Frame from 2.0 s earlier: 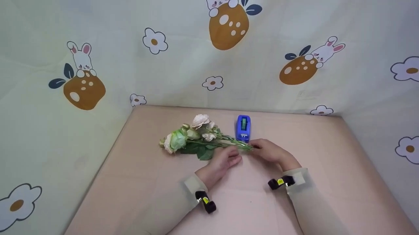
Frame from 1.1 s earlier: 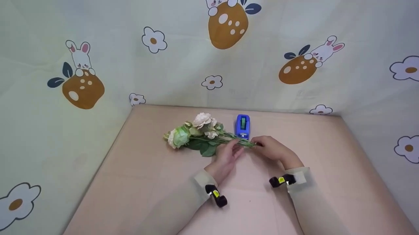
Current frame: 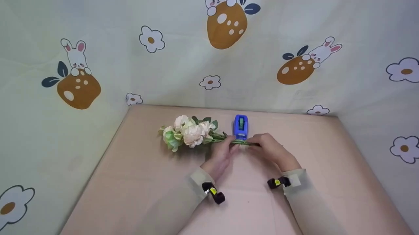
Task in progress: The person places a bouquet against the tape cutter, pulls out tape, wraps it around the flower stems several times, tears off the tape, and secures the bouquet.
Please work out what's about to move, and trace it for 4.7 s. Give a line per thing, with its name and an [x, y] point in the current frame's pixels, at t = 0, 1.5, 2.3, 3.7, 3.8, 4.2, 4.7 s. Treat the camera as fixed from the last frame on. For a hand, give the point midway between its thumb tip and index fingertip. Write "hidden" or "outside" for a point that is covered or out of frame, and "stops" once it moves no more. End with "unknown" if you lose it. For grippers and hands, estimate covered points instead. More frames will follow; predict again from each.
bouquet of pink and green flowers: [200, 134] [201, 128] stops

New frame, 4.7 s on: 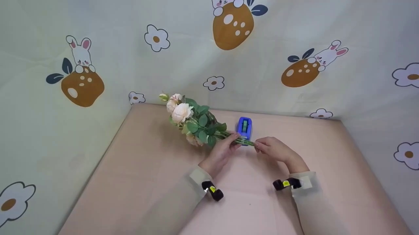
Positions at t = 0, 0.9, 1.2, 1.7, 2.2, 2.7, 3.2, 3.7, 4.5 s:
bouquet of pink and green flowers: [203, 126] [200, 128] [199, 131] [199, 134] stops

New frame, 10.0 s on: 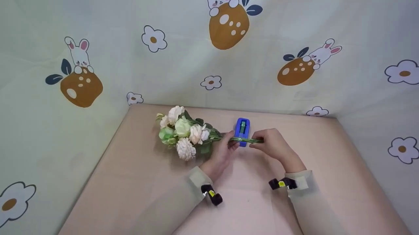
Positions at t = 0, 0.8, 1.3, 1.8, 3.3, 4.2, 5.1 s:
bouquet of pink and green flowers: [197, 134] [200, 126] [201, 117] [197, 126] [196, 133] [197, 133] [200, 128]

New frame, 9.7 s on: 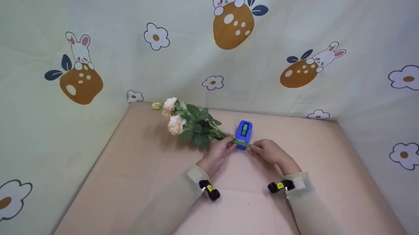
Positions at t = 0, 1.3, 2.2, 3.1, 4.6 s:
bouquet of pink and green flowers: [198, 125] [199, 129] [200, 128] [211, 115] [214, 98]
left hand: [230, 137] [230, 141] [228, 143] [238, 142] [237, 128]
right hand: [248, 152] [243, 149] [243, 150] [242, 153] [240, 147]

